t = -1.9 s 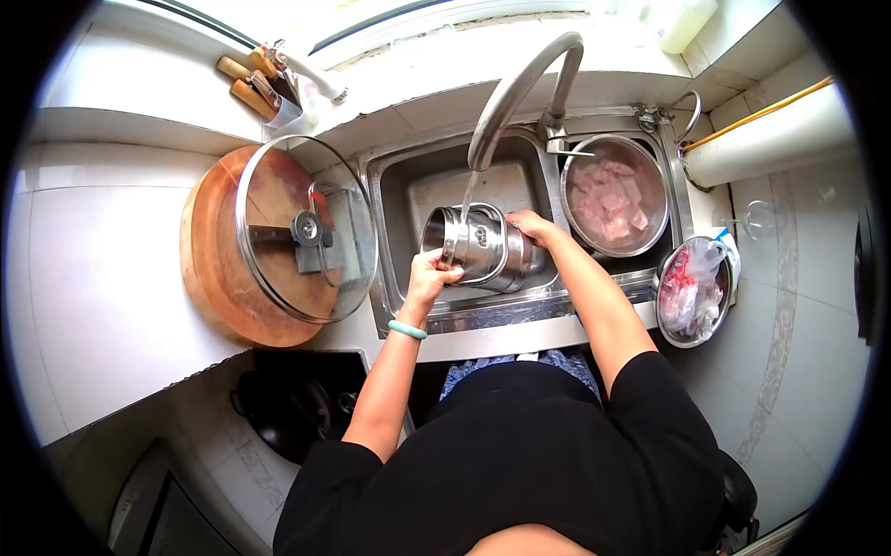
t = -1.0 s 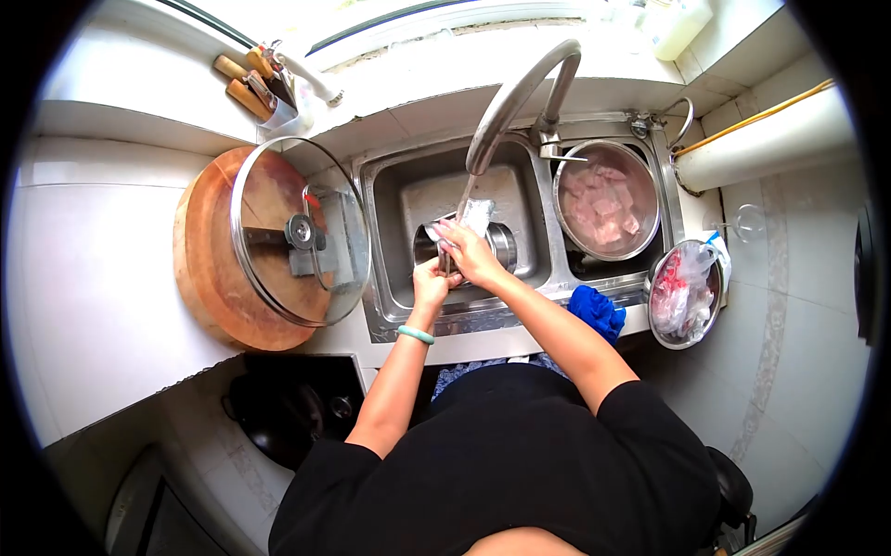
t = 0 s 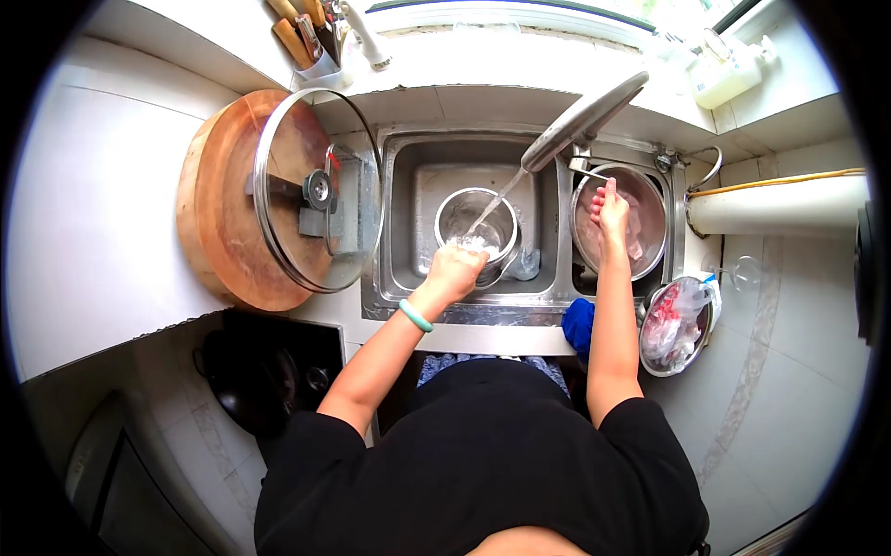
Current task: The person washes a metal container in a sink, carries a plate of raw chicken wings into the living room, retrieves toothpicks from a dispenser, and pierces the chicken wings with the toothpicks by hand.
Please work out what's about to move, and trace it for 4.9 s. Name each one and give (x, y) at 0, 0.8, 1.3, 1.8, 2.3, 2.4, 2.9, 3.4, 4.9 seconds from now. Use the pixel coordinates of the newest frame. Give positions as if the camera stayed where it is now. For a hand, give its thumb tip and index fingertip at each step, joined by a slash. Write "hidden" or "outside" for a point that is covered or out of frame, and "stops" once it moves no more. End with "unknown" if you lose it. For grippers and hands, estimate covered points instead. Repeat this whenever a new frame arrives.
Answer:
steel container with handle: (475, 234) (472, 230) (511, 256) (521, 259) (488, 272) (468, 281) (419, 334) (420, 352) (433, 356)
left hand: (473, 267)/(479, 263) (461, 263)/(470, 256) (461, 269)/(459, 246) (466, 261)/(468, 241) (441, 313)/(423, 294) (448, 334)/(431, 321) (439, 374)/(436, 379) (429, 429)/(426, 424) outside
right hand: (611, 177)/(595, 190) (620, 160)/(608, 168) (588, 238)/(546, 245) (585, 235)/(571, 255) (536, 252)/(524, 253) (519, 268)/(507, 257) (451, 319)/(460, 284) (452, 339)/(453, 333) (333, 540)/(329, 535)

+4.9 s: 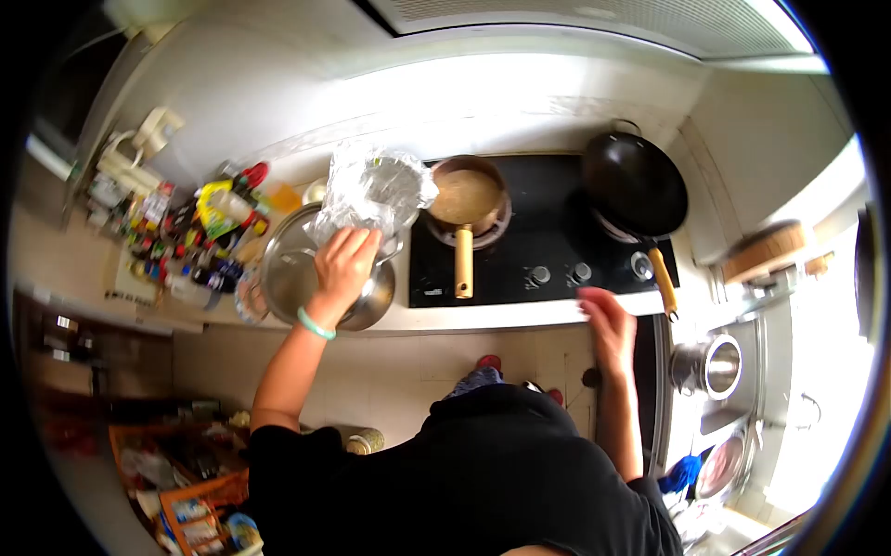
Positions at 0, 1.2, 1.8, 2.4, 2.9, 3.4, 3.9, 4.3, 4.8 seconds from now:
small round steel lid: (390, 188) (607, 492) (532, 496) (541, 498) (631, 494) (757, 389) (768, 358) (763, 357) (759, 346)
clear plastic bag: (368, 195) (645, 482) (588, 488) (584, 489) hidden hidden hidden hidden hidden
left hand: (380, 248)/(381, 242) (653, 461)/(653, 471) (573, 490)/(576, 493) (578, 478)/(579, 485) (673, 461)/(652, 476) (747, 386)/(755, 368) (762, 359)/(765, 340) (760, 353)/(762, 341) (755, 340)/(757, 328)
right hand: (548, 291)/(537, 280) (615, 505)/(620, 480) (534, 505)/(543, 486) (541, 509)/(551, 490) (634, 509)/(639, 494) (749, 412)/(751, 409) (756, 404)/(755, 408) (760, 366)/(766, 357) (749, 359)/(755, 344)

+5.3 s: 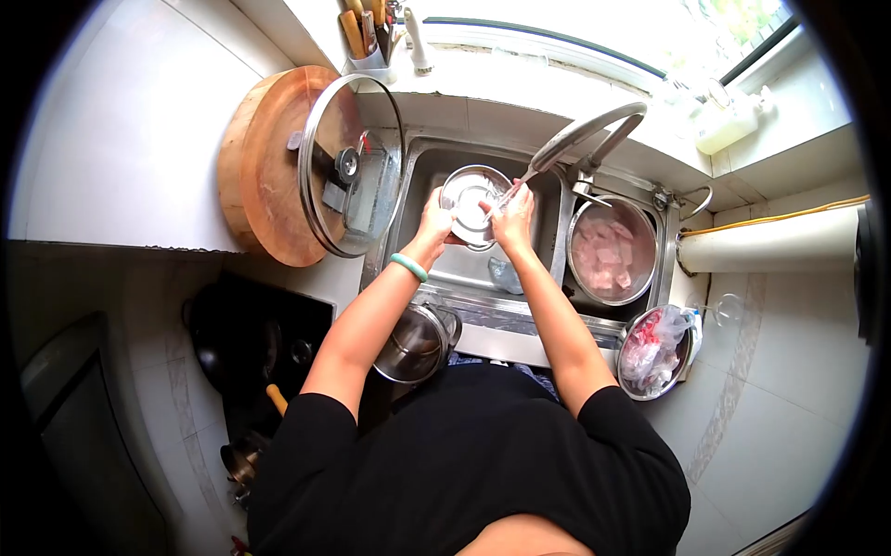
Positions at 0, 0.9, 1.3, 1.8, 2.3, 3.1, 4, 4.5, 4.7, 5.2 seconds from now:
small round steel lid: (477, 206) (495, 204) (490, 226) (484, 217) (480, 223) (500, 244) (537, 259) (508, 271) (458, 313) (375, 371)
left hand: (454, 210)/(453, 190) (474, 222)/(467, 193) (467, 229)/(471, 208) (464, 222)/(458, 188) (459, 223)/(458, 198) (471, 255)/(489, 254) (476, 316)/(487, 303) (360, 362)/(349, 341) (414, 390)/(360, 348) (407, 377)/(360, 347)
right hand: (483, 201)/(515, 181) (513, 224)/(526, 211) (520, 210)/(523, 215) (505, 221)/(507, 220) (507, 232)/(497, 230) (598, 186)/(587, 198) (540, 265)/(555, 238) (518, 269)/(522, 251) (470, 321)/(467, 285) (407, 374)/(361, 374)

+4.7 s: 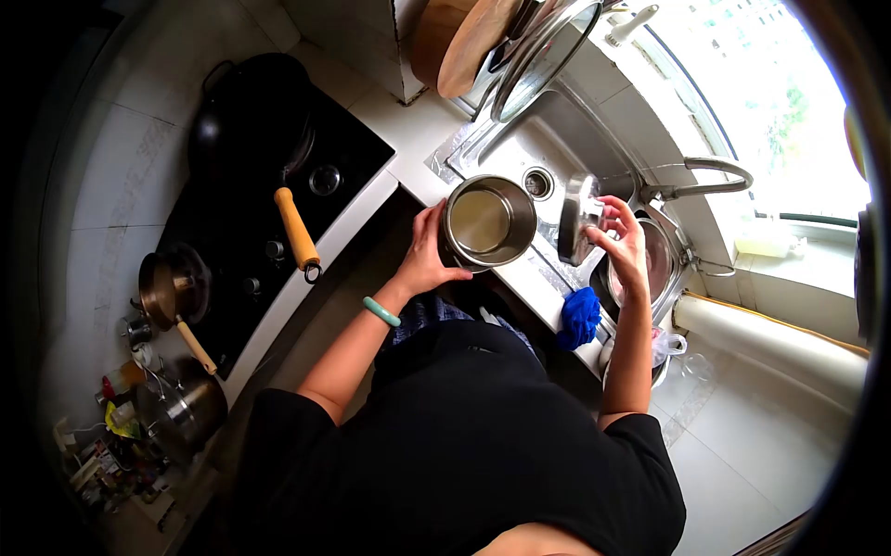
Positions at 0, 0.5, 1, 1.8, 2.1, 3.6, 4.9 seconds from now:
steel container with handle: (487, 224) (474, 226) (473, 226) (480, 224) (475, 231) (277, 467) (187, 548)
small round steel lid: (579, 220) (473, 227) (470, 228) (479, 228) (475, 234) (266, 478) (182, 553)
left hand: (471, 274)/(443, 199) (465, 257)/(438, 200) (469, 261)/(439, 203) (474, 262)/(441, 215) (477, 272)/(455, 242) (292, 493)/(275, 477) outside
right hand: (590, 231)/(600, 202) (511, 246)/(469, 217) (506, 245)/(465, 219) (501, 251)/(477, 209) (495, 256)/(475, 204) (243, 468)/(235, 457) (189, 551)/(170, 543)

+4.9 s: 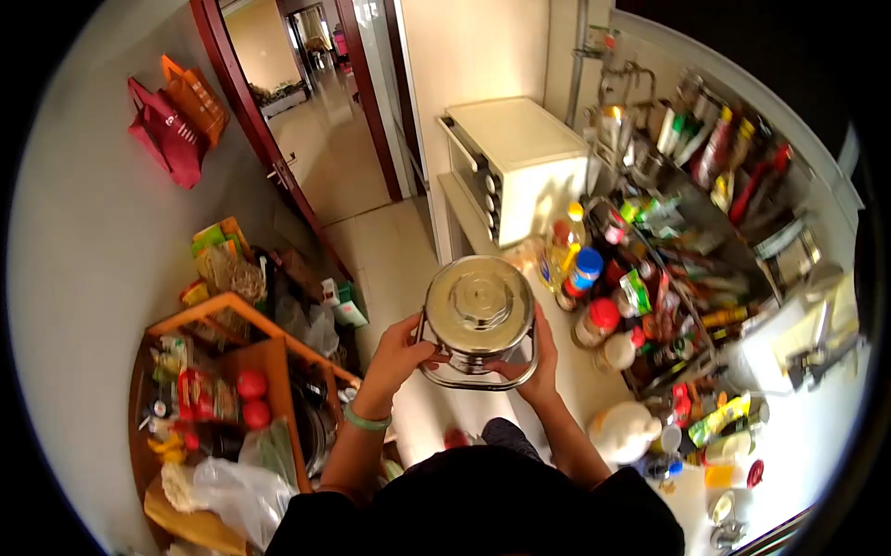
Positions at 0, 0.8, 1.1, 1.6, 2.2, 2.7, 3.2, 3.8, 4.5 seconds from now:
steel container with handle: (476, 327) (493, 98) (498, 95) stops
small round steel lid: (479, 303) (493, 72) (498, 73) stops
left hand: (430, 343)/(439, 316) (460, 79)/(462, 86) (469, 75)/(470, 82) (476, 74)/(478, 81) (475, 95)/(478, 81) (538, 404)/(550, 422) outside unknown
right hand: (484, 365)/(533, 300) (486, 92)/(520, 77) (487, 90)/(519, 77) (487, 88)/(523, 82) (494, 311)/(510, 328) (506, 499)/(511, 520) outside unknown

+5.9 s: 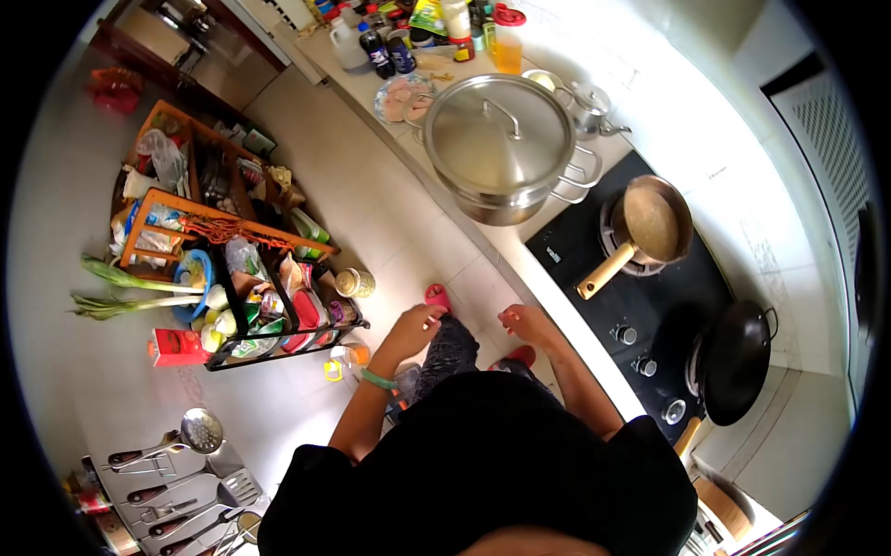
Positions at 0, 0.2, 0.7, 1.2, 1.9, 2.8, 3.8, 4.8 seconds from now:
large lidded steel steamer pot: (498, 146) (498, 146) (504, 141) (507, 119) (497, 97) stops
left hand: (436, 318)/(442, 303) (413, 243)/(415, 229) (430, 115)/(420, 112) (442, 84)/(443, 79) (388, 101)/(398, 95) (143, 39)/(150, 32) (135, 57)/(134, 43) (141, 65)/(146, 60)
right hand: (501, 316)/(503, 319) (528, 249)/(531, 253) (607, 176)/(606, 191) (594, 166)/(597, 171) (494, 188)/(511, 201) outside (137, 59)/(194, 46) (129, 54)/(177, 52)

